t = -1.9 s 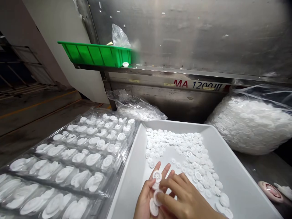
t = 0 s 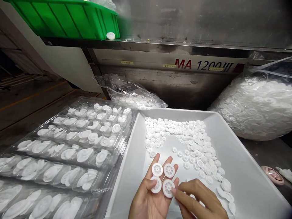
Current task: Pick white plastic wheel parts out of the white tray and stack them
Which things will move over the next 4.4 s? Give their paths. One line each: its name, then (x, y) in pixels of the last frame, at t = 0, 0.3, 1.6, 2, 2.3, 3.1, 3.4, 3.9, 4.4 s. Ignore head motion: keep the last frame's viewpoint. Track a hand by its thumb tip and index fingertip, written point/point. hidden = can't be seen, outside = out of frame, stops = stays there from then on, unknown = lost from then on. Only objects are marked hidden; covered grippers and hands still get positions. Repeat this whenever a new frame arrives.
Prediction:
set of four white plastic wheels: (162, 179) (164, 180) (165, 182) (164, 181) (163, 179) (167, 186) (165, 183) (167, 185) (168, 187)
left hand: (155, 176)/(158, 157) (156, 176)/(159, 158) (158, 186)/(163, 160) (158, 189)/(162, 160) (152, 180)/(162, 158) (161, 196)/(163, 160) (159, 188)/(161, 161) (160, 188)/(163, 162) (160, 193)/(163, 164)

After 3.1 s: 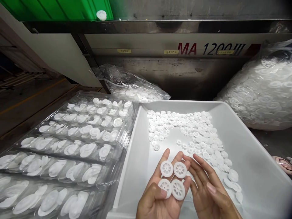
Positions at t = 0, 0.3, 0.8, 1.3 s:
left hand: (167, 190)/(168, 153) (165, 181)/(165, 153) (166, 182)/(168, 155) (166, 187)/(168, 157)
right hand: (208, 175)/(195, 158) (198, 180)/(193, 158) (183, 182)/(185, 159) (191, 179)/(188, 160)

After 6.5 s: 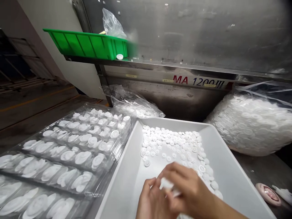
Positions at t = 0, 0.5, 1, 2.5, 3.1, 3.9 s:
handful of white plastic wheels: (168, 186) (160, 200) (159, 199) (159, 198) (160, 197) (162, 192)
left hand: (159, 174)/(168, 168) (158, 176)/(163, 168) (157, 178)/(157, 170) (158, 182)/(161, 166) (158, 184)/(161, 166) (159, 187)/(162, 168)
right hand: (169, 179)/(166, 178) (157, 216)/(153, 179) (164, 191)/(157, 184) (171, 178)/(166, 178) (171, 181)/(167, 182) (169, 178)/(166, 166)

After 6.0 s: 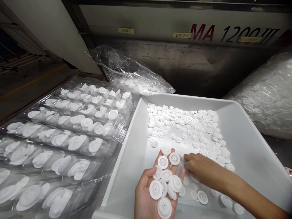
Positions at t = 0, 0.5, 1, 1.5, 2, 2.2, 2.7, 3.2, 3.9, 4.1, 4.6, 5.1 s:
left hand: (158, 168)/(159, 152) (161, 165)/(164, 150) (155, 167)/(161, 149) (162, 167)/(167, 150) (161, 169)/(164, 150) (160, 168)/(161, 149) (159, 164)/(162, 148) (158, 166)/(162, 150) (159, 166)/(162, 150) stops
right hand: (189, 167)/(194, 178) (180, 172)/(175, 159) (184, 198)/(180, 187) (185, 166)/(179, 159) (184, 159)/(182, 155) (186, 172)/(186, 170) (189, 189)/(181, 187) (198, 205)/(178, 177) (196, 197)/(178, 178) (195, 184)/(179, 179) (192, 181)/(189, 175) (196, 156)/(200, 163)

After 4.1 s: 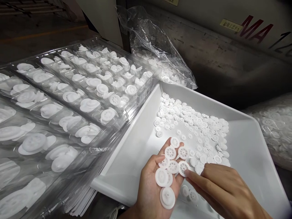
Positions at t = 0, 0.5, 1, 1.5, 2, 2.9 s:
handful of white plastic wheels: (170, 170) (171, 172) (172, 172) (177, 176) (174, 175) (177, 176)
left hand: (167, 154)/(170, 140) (166, 154)/(171, 141) (168, 156)/(172, 141) (172, 160)/(180, 142) (169, 157)/(177, 139) (169, 156)/(180, 142)
right hand: (200, 183)/(187, 172) (200, 179)/(200, 172) (214, 156)/(213, 164) (201, 217)/(184, 181) outside/(185, 187) (186, 190)/(183, 182)

